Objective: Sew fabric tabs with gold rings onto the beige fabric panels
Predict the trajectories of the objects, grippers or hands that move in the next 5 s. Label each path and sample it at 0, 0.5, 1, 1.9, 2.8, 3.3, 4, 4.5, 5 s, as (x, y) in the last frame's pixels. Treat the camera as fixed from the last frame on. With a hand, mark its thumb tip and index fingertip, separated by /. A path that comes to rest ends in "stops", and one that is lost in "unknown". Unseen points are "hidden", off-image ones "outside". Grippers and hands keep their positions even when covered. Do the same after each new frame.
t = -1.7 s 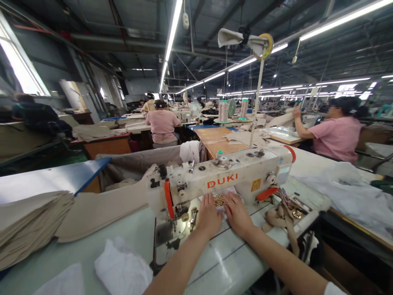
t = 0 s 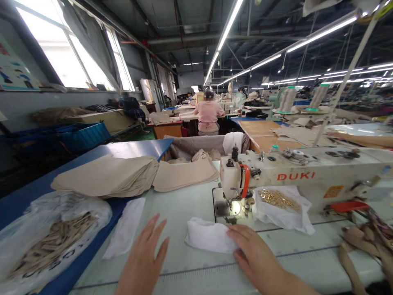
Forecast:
white packet of gold rings: (211, 236) (217, 238) (217, 253) (213, 258) (211, 260) (210, 261) (214, 254) (216, 252) (216, 250)
left hand: (164, 239)/(166, 222) (190, 255)/(202, 258) (195, 265)/(198, 266) (170, 259)/(165, 271) (171, 245)/(173, 243) (173, 254)/(191, 246) (191, 219)/(194, 225) (193, 230)/(204, 224) (190, 225)/(198, 224)
right hand: (242, 253)/(225, 236) (240, 260)/(229, 255) (247, 272)/(234, 271) (257, 248)/(249, 243) (254, 237)/(244, 234) (234, 241)/(232, 246) (244, 214)/(245, 224) (244, 216)/(239, 213) (240, 228)/(232, 217)

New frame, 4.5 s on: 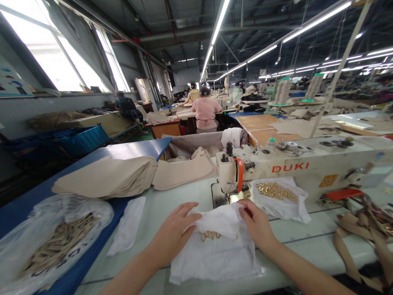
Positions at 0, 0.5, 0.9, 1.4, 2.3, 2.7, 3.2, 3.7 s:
left hand: (192, 225)/(202, 219) (189, 220)/(196, 219) (193, 208)/(193, 207) (182, 206)/(182, 204) (214, 207)/(216, 207) (202, 206)/(207, 208) (199, 204)/(203, 202) (192, 231)/(198, 213)
right hand: (241, 209)/(236, 206) (237, 221)/(230, 210) (238, 223)/(227, 212) (234, 213)/(229, 213) (213, 222)/(206, 228) (206, 219)/(202, 210) (214, 209)/(211, 217) (220, 206)/(216, 209)

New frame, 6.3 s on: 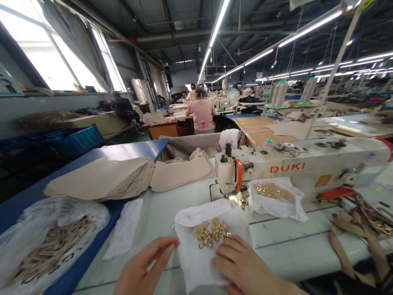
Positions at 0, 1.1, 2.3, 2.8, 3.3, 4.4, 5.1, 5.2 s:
white packet of gold rings: (212, 240) (209, 234) (219, 233) (248, 215) (271, 196) (291, 193) (282, 191) (283, 191)
right hand: (221, 292)/(214, 269) (214, 234)/(209, 236) (239, 236)/(229, 207) (267, 201)/(260, 197) (282, 186)/(274, 177) (308, 184)/(294, 177) (314, 178)/(300, 173) (313, 179)/(299, 173)

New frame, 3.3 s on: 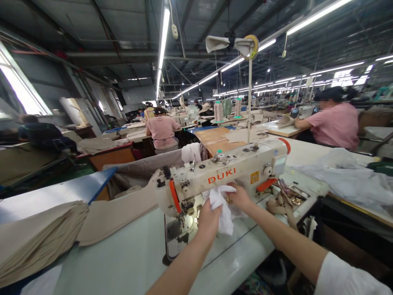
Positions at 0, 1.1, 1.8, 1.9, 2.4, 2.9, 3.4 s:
white packet of gold rings: (221, 206) (231, 200) (227, 199) (228, 199) (230, 198) (230, 199) (236, 198)
left hand: (221, 207)/(219, 199) (218, 188)/(221, 193) (220, 216)/(222, 210) (220, 220)/(224, 215) (222, 227)/(228, 221) (225, 228)/(229, 222) (230, 219)/(226, 213)
right hand: (230, 194)/(223, 186) (241, 188)/(232, 184) (241, 183)/(235, 179) (241, 183)/(235, 180) (240, 183)/(234, 181) (245, 179)/(236, 180) (264, 181)/(252, 184)

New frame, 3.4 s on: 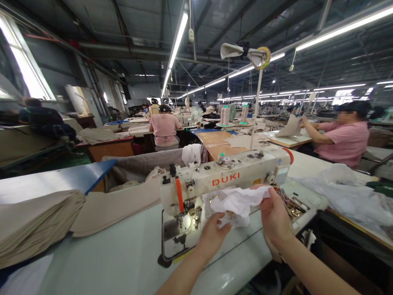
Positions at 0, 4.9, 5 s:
white packet of gold rings: (29, 276) outside outside
left hand: (230, 224)/(226, 218) outside outside

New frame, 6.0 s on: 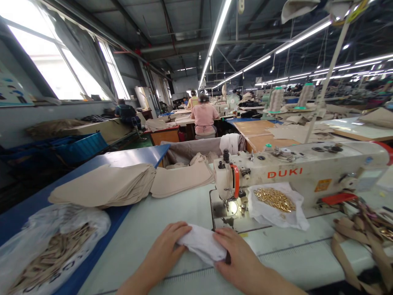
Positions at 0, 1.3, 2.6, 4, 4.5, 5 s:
white packet of gold rings: (203, 243) (201, 253) (198, 269) (201, 270) (199, 266) (200, 264)
left hand: (181, 247)/(192, 230) (189, 254)/(189, 236) (169, 252)/(187, 248) (169, 266)/(184, 249) (175, 259)/(181, 247) (170, 250)/(180, 247)
right hand: (222, 265)/(211, 239) (218, 255)/(209, 238) (234, 246)/(210, 232) (232, 242)/(226, 247) (233, 229)/(231, 234) (232, 224)/(232, 233)

